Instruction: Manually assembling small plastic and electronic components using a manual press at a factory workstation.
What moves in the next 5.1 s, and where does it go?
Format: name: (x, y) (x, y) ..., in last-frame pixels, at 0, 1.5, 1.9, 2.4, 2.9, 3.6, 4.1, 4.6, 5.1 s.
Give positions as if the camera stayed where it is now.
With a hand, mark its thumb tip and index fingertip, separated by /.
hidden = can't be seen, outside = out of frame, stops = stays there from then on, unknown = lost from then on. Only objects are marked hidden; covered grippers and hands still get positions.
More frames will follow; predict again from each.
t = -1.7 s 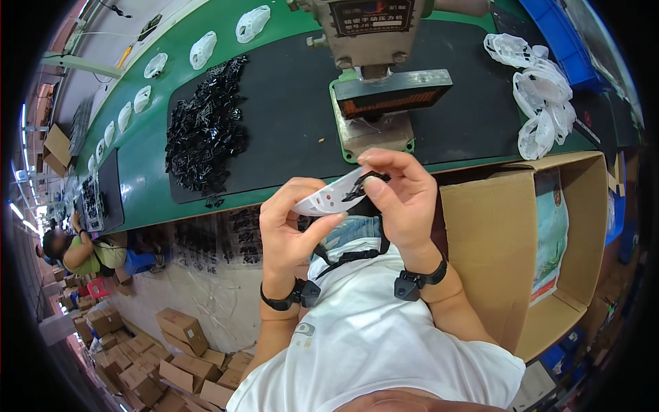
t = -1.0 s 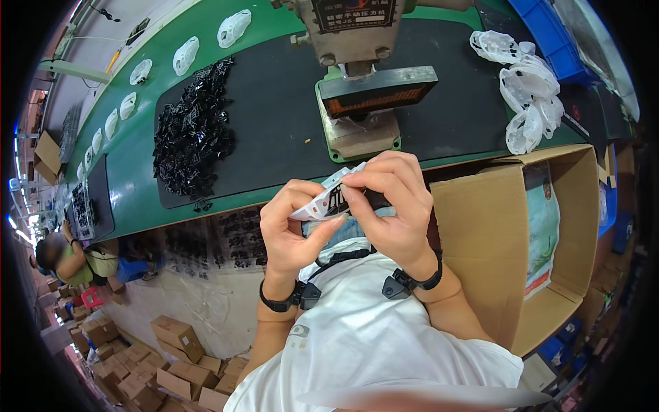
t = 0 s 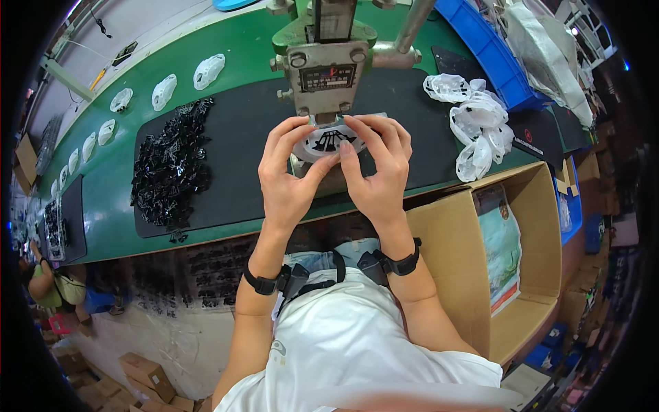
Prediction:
white plastic shell: (327, 143) (321, 144) (309, 137) (320, 141) (242, 136) (245, 66) (219, 76) stops
press lever with red knob: (416, 21) (487, 53) (437, 141) (455, 135) outside stops
white plastic shell: (446, 88) (446, 88) (446, 88) (446, 88) (446, 88) (446, 88) (432, 90) (319, 278) (279, 320)
left hand: (333, 158)/(313, 129) (330, 153)/(309, 128) (335, 156)/(313, 128) (330, 158)/(310, 133) (218, 141)/(216, 128) (254, 91)/(248, 90) (253, 153)/(252, 148) (311, 301)/(305, 224) (282, 341)/(278, 323)

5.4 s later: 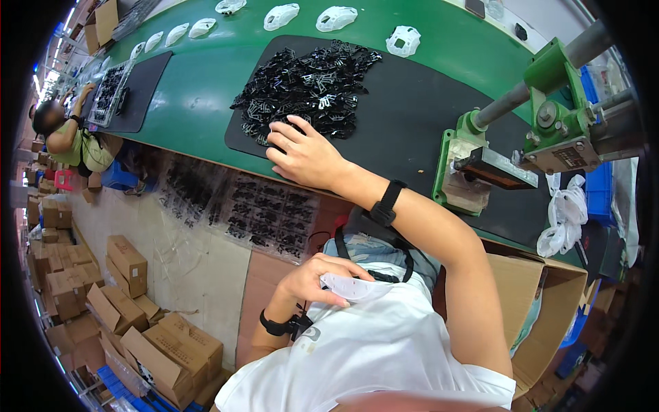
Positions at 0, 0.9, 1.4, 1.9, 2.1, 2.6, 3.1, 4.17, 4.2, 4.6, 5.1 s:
white plastic shell: (350, 287) (372, 241) (389, 228) (410, 237) (417, 236) (411, 202) (420, 197) (444, 203) (447, 198) (458, 206) (470, 219)
black plastic insert: hidden (390, 125) (438, 170) (426, 204) (427, 197) (453, 190) (437, 200) (452, 215) (453, 215) (460, 222) (490, 223)
left hand: (344, 310)/(352, 291) (370, 263)/(371, 243) (385, 245)/(383, 227) (402, 257)/(396, 240) (410, 256)/(403, 237) (408, 222)/(405, 202) (425, 202)/(418, 191) (438, 189)/(438, 173) (442, 199)/(440, 169) (446, 233)/(458, 186) (456, 238)/(448, 206)
right hand: (277, 165)/(276, 154) (390, 132)/(389, 123) (427, 175)/(435, 157) (419, 212)/(419, 196) (425, 212)/(425, 193) (458, 192)/(456, 190) (441, 201)/(440, 196) (454, 214)/(454, 210) (454, 216)/(454, 212) (463, 225)/(464, 214) (487, 241)/(499, 222)

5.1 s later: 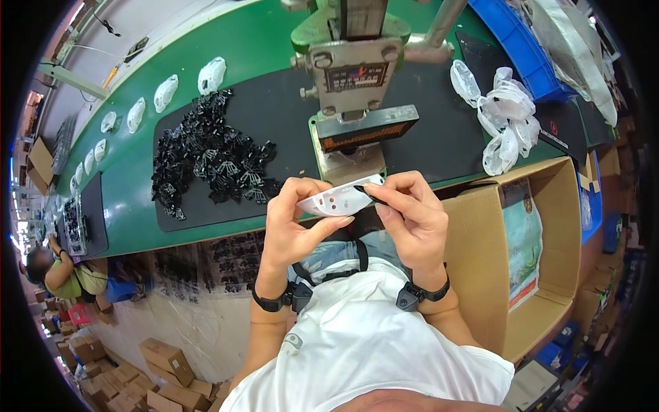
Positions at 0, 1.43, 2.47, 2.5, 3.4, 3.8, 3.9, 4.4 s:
press lever with red knob: (446, 18) (446, 18) (446, 18) (446, 18) (482, 141) (457, 143) (479, 142) outside
white plastic shell: (340, 199) (355, 211) (353, 137) (349, 137) (341, 138) (341, 140) (347, 138) (306, 182)
black plastic insert: (367, 191) (358, 213) (354, 124) (351, 126) (350, 127) (350, 133) (354, 130) (285, 178)
left hand: (348, 221)/(321, 196) (358, 228)/(333, 212) (354, 147)/(332, 124) (352, 147)/(330, 124) (354, 144)/(329, 122) (357, 148)/(332, 125) (356, 149)/(331, 125) (288, 188)/(271, 162)
right hand: (379, 207)/(371, 185) (366, 208)/(368, 189) (463, 82)/(477, 48) (491, 52)/(500, 13) (490, 315)/(475, 290) (459, 296)/(447, 254) (502, 323)/(486, 270) (513, 8)/outside

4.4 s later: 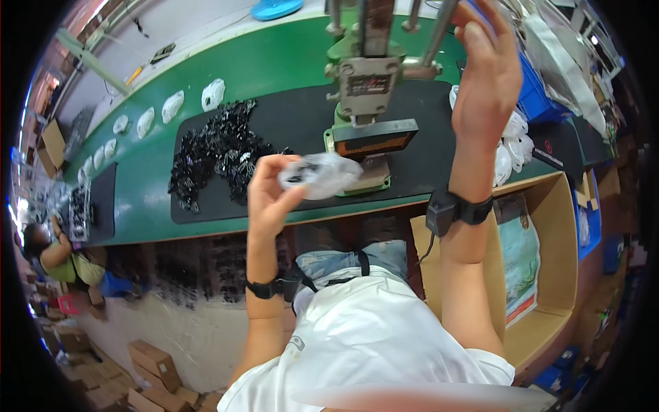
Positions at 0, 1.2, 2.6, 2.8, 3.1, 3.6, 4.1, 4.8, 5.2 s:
white plastic shell: (321, 175) hidden (257, 77) stops
white plastic shell: (501, 165) (501, 165) (298, 236) (276, 251) (293, 249) (302, 228) (324, 219) (329, 235) (331, 237)
black plastic insert: hidden hidden (290, 188) (290, 188) (288, 191) (324, 180) (321, 212) (331, 225) (336, 221)
left hand: (303, 183)/(290, 160) (285, 118)/(285, 107) (299, 254)/(287, 233) (282, 268)/(269, 250) (295, 262)/(282, 246) (307, 241)/(291, 223) (328, 230)/(316, 208) (344, 240)/(333, 214) (349, 240)/(338, 216)
right hand: (480, 32)/(483, 3) (459, 178)/(467, 166) (323, 214)/(320, 201) (299, 200)/(297, 182) (294, 197)/(290, 184) (313, 193)/(314, 171) (327, 216)/(327, 203) (345, 225)/(338, 215) (345, 219)/(342, 205)

